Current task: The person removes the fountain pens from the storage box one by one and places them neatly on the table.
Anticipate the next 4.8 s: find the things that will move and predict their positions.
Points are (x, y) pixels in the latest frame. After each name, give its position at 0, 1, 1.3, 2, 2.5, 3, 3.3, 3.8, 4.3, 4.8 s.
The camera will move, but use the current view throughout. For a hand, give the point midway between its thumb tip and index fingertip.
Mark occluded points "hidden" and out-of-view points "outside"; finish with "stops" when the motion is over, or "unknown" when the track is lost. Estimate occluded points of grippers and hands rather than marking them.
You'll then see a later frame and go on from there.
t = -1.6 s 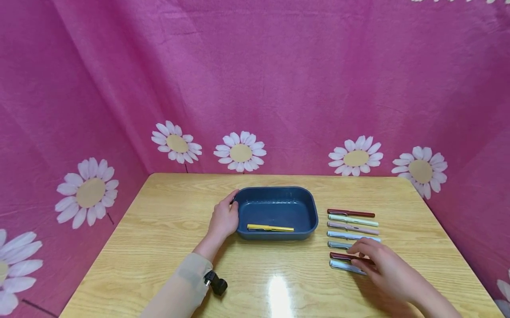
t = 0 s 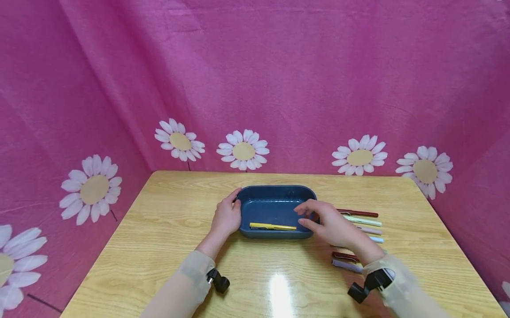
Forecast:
yellow fountain pen: (273, 226) (273, 226) (273, 226) (273, 226) (272, 218) (273, 211) (273, 208) (275, 205) (286, 204) (309, 204)
right hand: (298, 214) (280, 214) (277, 217) (275, 218) (277, 214) (276, 210) (275, 207) (277, 204) (287, 203) (309, 204)

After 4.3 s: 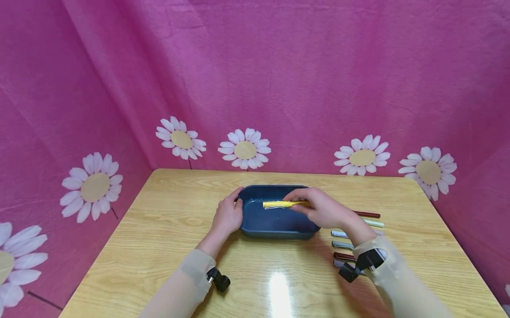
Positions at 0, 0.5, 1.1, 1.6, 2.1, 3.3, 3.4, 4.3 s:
yellow fountain pen: (288, 204) (311, 204) (339, 211) (357, 230) (363, 250) (362, 278) stops
right hand: (289, 203) (311, 205) (338, 212) (355, 230) (361, 249) (362, 276) (362, 276) (359, 244)

